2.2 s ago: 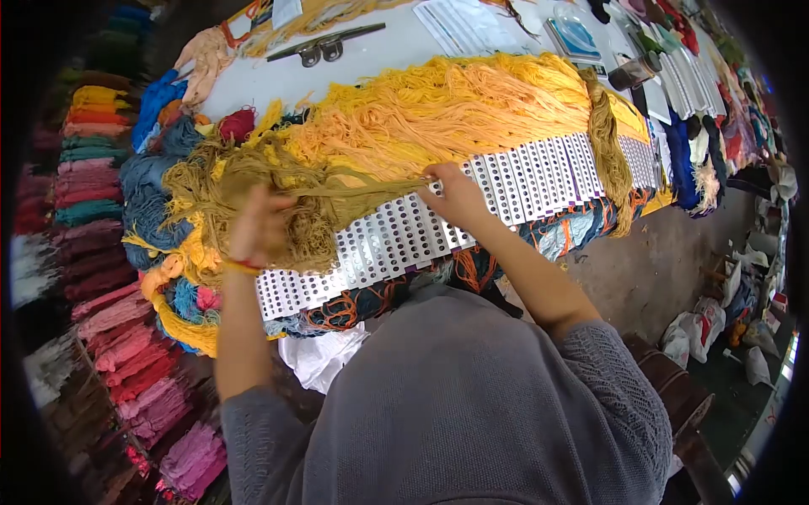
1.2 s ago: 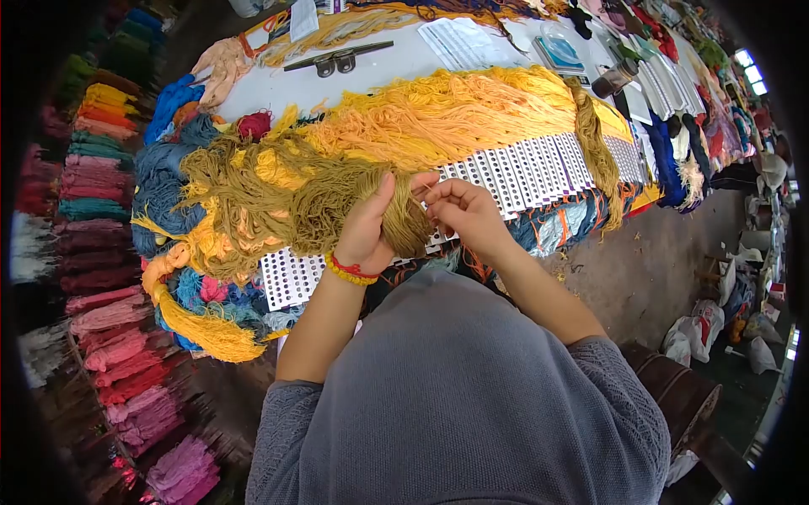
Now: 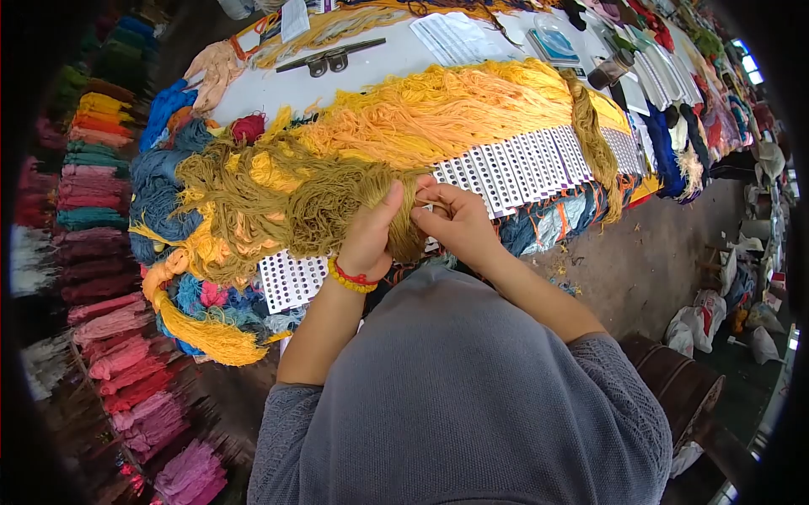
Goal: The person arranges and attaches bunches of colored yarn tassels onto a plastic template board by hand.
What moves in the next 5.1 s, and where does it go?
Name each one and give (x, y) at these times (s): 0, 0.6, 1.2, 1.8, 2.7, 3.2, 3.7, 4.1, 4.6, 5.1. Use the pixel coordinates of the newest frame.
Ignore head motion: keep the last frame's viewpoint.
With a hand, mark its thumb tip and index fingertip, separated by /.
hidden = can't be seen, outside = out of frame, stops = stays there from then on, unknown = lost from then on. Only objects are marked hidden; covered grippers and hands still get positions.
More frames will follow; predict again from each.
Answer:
large olive-green yarn bundle: (316, 202) (318, 201) (312, 197) (313, 195) (311, 197) (311, 196) (308, 194) (310, 194) (305, 202) (276, 198)
thin olive-green yarn tassel: hidden hidden hidden hidden hidden hidden hidden hidden (456, 147) (563, 138)
left hand: (396, 182)/(430, 183) (369, 172)/(422, 177) (374, 175)/(419, 173) (392, 185)/(415, 179) (370, 176)/(411, 174) (371, 175)/(406, 173) (386, 185)/(397, 183) (384, 184)/(401, 188) (242, 208)/(241, 214) (214, 180)/(223, 181)
right hand: (417, 214)/(416, 209) (468, 174)/(431, 178) (415, 197)/(411, 200) (421, 205)/(419, 205) (401, 200)/(397, 202) (409, 190)/(402, 188) (417, 188)/(414, 193) (414, 200)/(419, 198) (532, 119)/(530, 122) (622, 115)/(619, 114)

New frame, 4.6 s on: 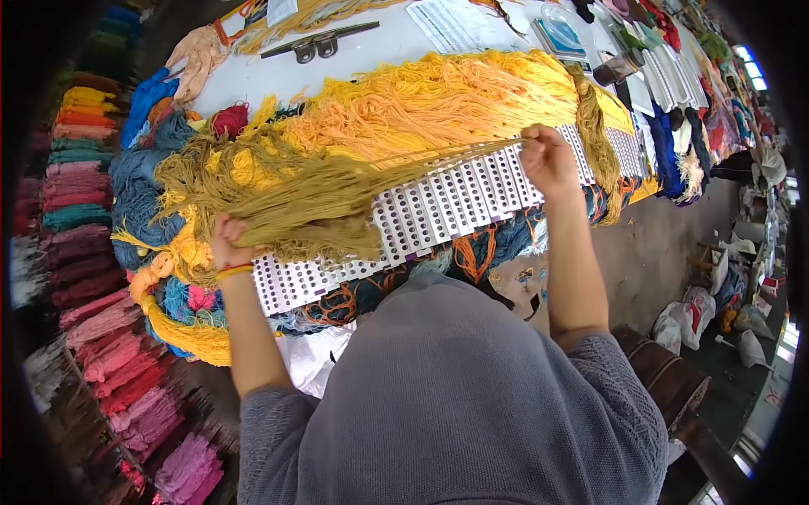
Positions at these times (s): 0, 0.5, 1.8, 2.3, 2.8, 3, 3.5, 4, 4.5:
large olive-green yarn bundle: (291, 206) (259, 205) (326, 195) (326, 192) (338, 178) (334, 186) (311, 188) (281, 193) (324, 192)
thin olive-green yarn tassel: (455, 153) (568, 142) (510, 139) (508, 142) (502, 145) (497, 145) (409, 171) (374, 167) hidden
left hand: (224, 215)/(223, 222) (192, 191)/(201, 191) (441, 165)/(440, 171) (429, 173)/(418, 176) (432, 160)/(442, 161) (440, 160)/(448, 161) (360, 183)/(360, 186) (234, 159)/(252, 167) (438, 141)/(472, 153)
right hand: (541, 127)/(539, 131) (634, 124)/(631, 123) (445, 164)/(452, 158) (453, 172)/(459, 163) (457, 169)/(460, 163) (452, 174)/(456, 161) (445, 178)/(446, 157) (438, 173)/(444, 157) (475, 171)/(468, 165)

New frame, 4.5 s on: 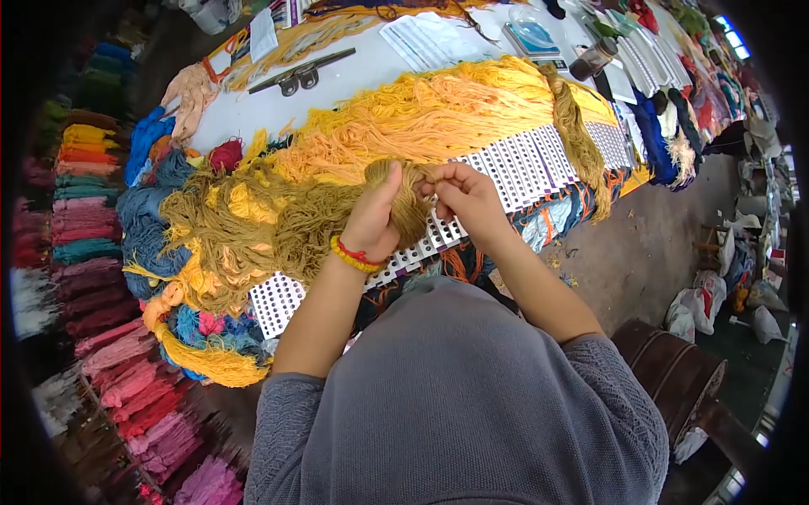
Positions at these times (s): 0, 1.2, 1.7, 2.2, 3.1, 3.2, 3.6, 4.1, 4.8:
large olive-green yarn bundle: (301, 221) (376, 208) (376, 208) (383, 210) (347, 218) (344, 218) (356, 208) (361, 202) (357, 201)
left hand: (396, 164)/(430, 170) (502, 163)/(493, 144) (498, 165)/(487, 147) (495, 169)/(486, 151) (434, 163)/(466, 162) (426, 164)/(455, 164) (431, 157)/(470, 155) (437, 156)/(477, 156) (438, 156)/(475, 156)
right hand: (435, 187)/(428, 182) (509, 176)/(505, 180) (504, 177)/(500, 183) (501, 187)/(502, 193) (465, 185)/(460, 183) (480, 172)/(474, 181) (471, 184)/(460, 182) (477, 180)/(473, 181) (474, 187)/(462, 177)

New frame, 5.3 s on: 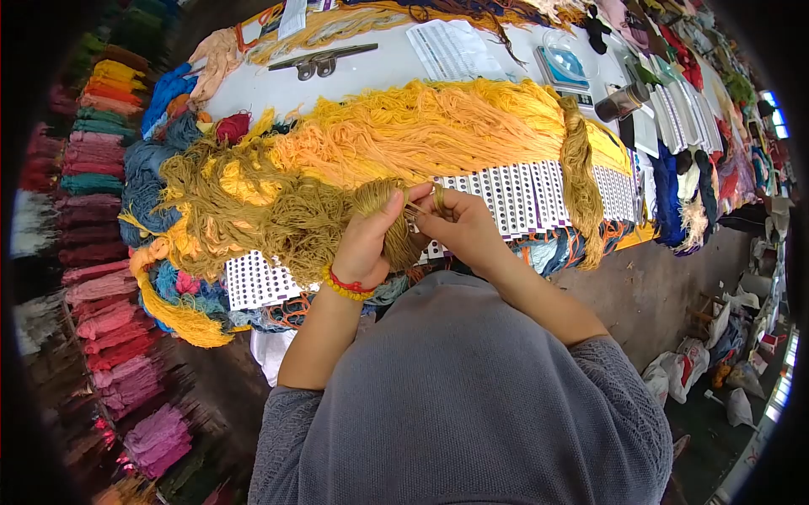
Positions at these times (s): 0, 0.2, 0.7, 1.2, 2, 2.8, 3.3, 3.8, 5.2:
large olive-green yarn bundle: (297, 215) (298, 214) (295, 213) (297, 215) (298, 213) (262, 226) (285, 199) (294, 203) (298, 200)
thin olive-green yarn tassel: hidden hidden (460, 193) (430, 209) (439, 204) (503, 178) (507, 165) (487, 171) (482, 171)
left hand: (392, 191)/(426, 192) (410, 204)/(422, 190) (369, 185)/(414, 198) (380, 186)/(428, 188) (403, 211)/(415, 197) (140, 236)/(148, 234) (374, 190)/(383, 193) (410, 194)/(414, 197) (401, 193)/(396, 197)
right hand: (419, 219)/(417, 219) (421, 219)/(421, 219) (463, 187)/(439, 196) (412, 227)/(411, 222) (436, 219)/(438, 224) (634, 159)/(633, 162) (449, 182)/(449, 184) (419, 199)/(423, 192) (423, 199)/(429, 190)

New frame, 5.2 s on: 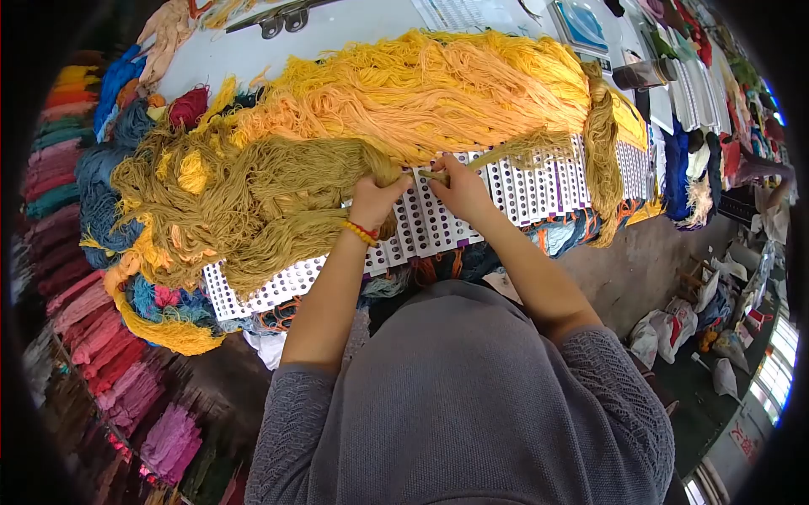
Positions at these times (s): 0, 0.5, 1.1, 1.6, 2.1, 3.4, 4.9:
large olive-green yarn bundle: (276, 198) (279, 201) (252, 199) (240, 209) (311, 264) (305, 282) (302, 274)
thin olive-green yarn tassel: (506, 150) (500, 155) (358, 187) (387, 180) hidden hidden hidden
left hand: (407, 179)/(399, 181) (412, 176)/(425, 178) (254, 202)/(258, 207) (368, 162)/(389, 167) (480, 194)/(526, 201) (484, 251)/(474, 198) (436, 216)/(491, 208)
right hand: (433, 183)/(440, 171) (423, 193)/(431, 176) (419, 190)/(424, 167) (417, 195)/(418, 184) (488, 234)/(480, 229) (492, 241)/(487, 247) (466, 256)/(466, 243)

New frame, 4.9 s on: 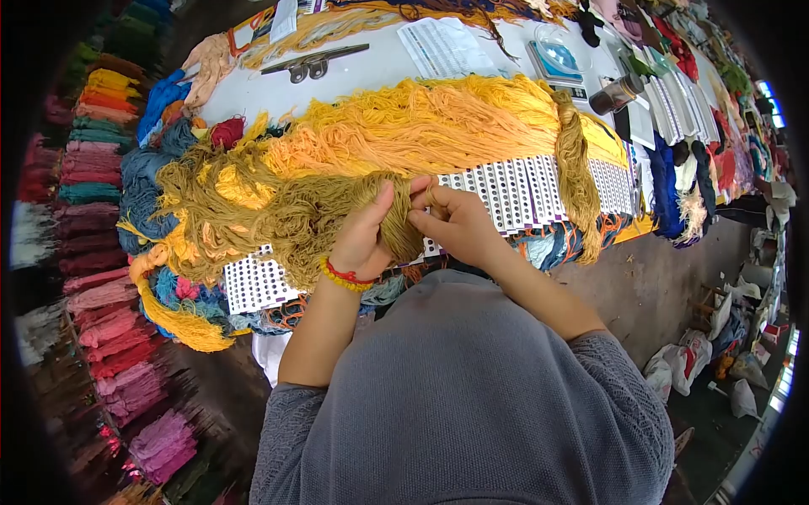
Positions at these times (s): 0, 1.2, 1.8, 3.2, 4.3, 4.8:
left hand: (385, 181)/(428, 182) (405, 203)/(410, 177) (406, 207)/(413, 182) (376, 184)/(420, 185) (391, 183)/(426, 185) (405, 193)/(417, 180)

